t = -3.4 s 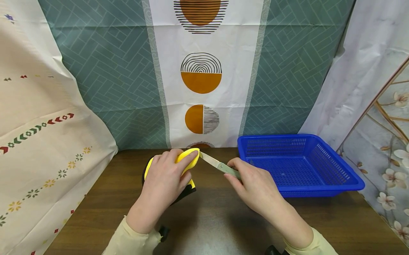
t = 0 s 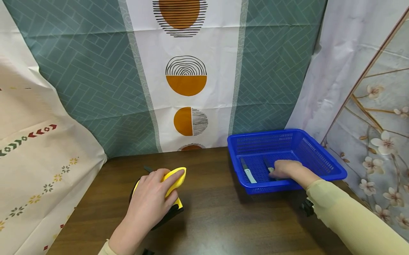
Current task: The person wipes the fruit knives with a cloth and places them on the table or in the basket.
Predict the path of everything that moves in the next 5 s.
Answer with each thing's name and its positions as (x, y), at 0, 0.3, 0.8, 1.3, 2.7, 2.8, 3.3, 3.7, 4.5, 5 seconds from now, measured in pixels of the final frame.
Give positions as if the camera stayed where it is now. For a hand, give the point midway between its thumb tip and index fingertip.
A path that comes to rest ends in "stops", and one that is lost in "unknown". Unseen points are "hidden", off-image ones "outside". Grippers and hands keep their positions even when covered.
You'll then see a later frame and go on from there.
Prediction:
yellow cloth with black edge: (167, 188) (164, 188) (160, 188) (153, 186) (126, 187) (125, 188) (118, 189) (115, 191) (115, 191) (119, 192)
pink-handled fruit knife: (149, 169) (149, 169) (149, 169) (149, 169) (149, 169) (149, 169) (149, 169) (149, 169) (158, 174) (170, 177)
left hand: (176, 180) (173, 180) (169, 180) (163, 178) (136, 179) (134, 180) (127, 180) (126, 181) (125, 181) (129, 182)
right hand: (274, 176) (272, 178) (271, 179) (269, 167) (194, 165) (190, 167) (171, 175) (162, 186) (165, 192) (178, 194)

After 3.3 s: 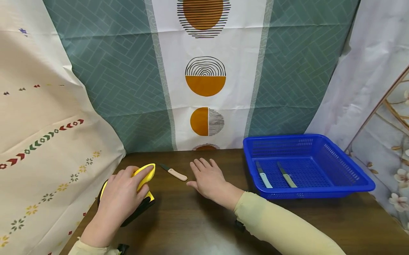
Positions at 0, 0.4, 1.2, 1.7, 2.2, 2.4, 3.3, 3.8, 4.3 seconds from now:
yellow cloth with black edge: (137, 183) (135, 185) (134, 186) (138, 186) (141, 187) (142, 188) (145, 187) (153, 184) (168, 176)
pink-handled fruit knife: (173, 172) (173, 172) (177, 170) (189, 175) (196, 179) (196, 178) (197, 180) (214, 189) (246, 187)
left hand: (146, 175) (144, 176) (144, 177) (147, 178) (151, 179) (152, 179) (156, 179) (162, 175) (177, 169)
right hand: (187, 174) (177, 183) (179, 190) (192, 193) (198, 189) (198, 187) (203, 185) (207, 188) (216, 181)

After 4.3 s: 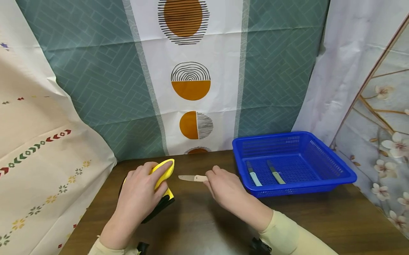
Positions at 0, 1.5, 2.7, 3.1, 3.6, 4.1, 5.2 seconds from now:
yellow cloth with black edge: (155, 180) (186, 177) (189, 179) (185, 177) (181, 175) stops
pink-handled fruit knife: (197, 178) (212, 163) stops
left hand: (164, 172) (196, 171) (199, 172) (195, 171) (190, 169) stops
right hand: (205, 182) (222, 172) stops

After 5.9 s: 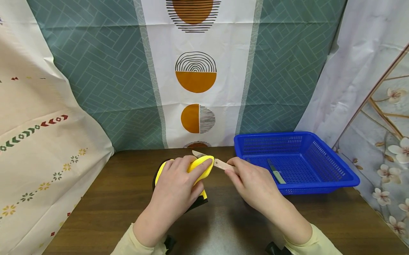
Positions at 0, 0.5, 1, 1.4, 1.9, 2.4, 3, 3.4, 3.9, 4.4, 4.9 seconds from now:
yellow cloth with black edge: (193, 176) (193, 177) (190, 176) (186, 173) (180, 170) (175, 169) (171, 168) (171, 167) (171, 166) (171, 166) (181, 169)
left hand: (204, 171) (205, 173) (202, 170) (196, 167) (189, 164) (184, 161) (180, 159) (180, 158) (180, 158) (180, 157) (190, 163)

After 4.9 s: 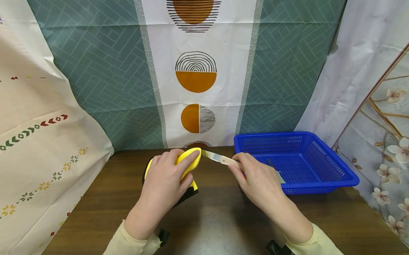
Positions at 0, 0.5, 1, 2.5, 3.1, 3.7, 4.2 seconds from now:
yellow cloth with black edge: (181, 169) (194, 176) (196, 178) (185, 172) (178, 169) (177, 168) (191, 175)
left hand: (191, 163) (205, 171) (208, 174) (195, 166) (187, 162) (187, 161) (202, 170)

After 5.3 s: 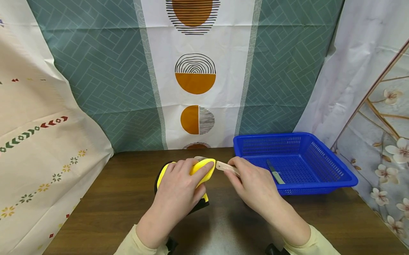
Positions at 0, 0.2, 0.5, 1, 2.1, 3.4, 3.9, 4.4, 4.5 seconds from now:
yellow cloth with black edge: (194, 178) (193, 178) (191, 177) (186, 175) (179, 172) (178, 170) (179, 172) (196, 174) (200, 174)
pink-handled fruit knife: (218, 165) (217, 165) (217, 164) (218, 163) (218, 163) (227, 158) (234, 154) (231, 158) (230, 158)
left hand: (206, 174) (204, 173) (202, 172) (197, 169) (189, 165) (187, 163) (189, 164) (207, 167) (211, 168)
right hand: (224, 172) (224, 171) (225, 171) (226, 171) (226, 170) (235, 165) (241, 162) (237, 165) (237, 166)

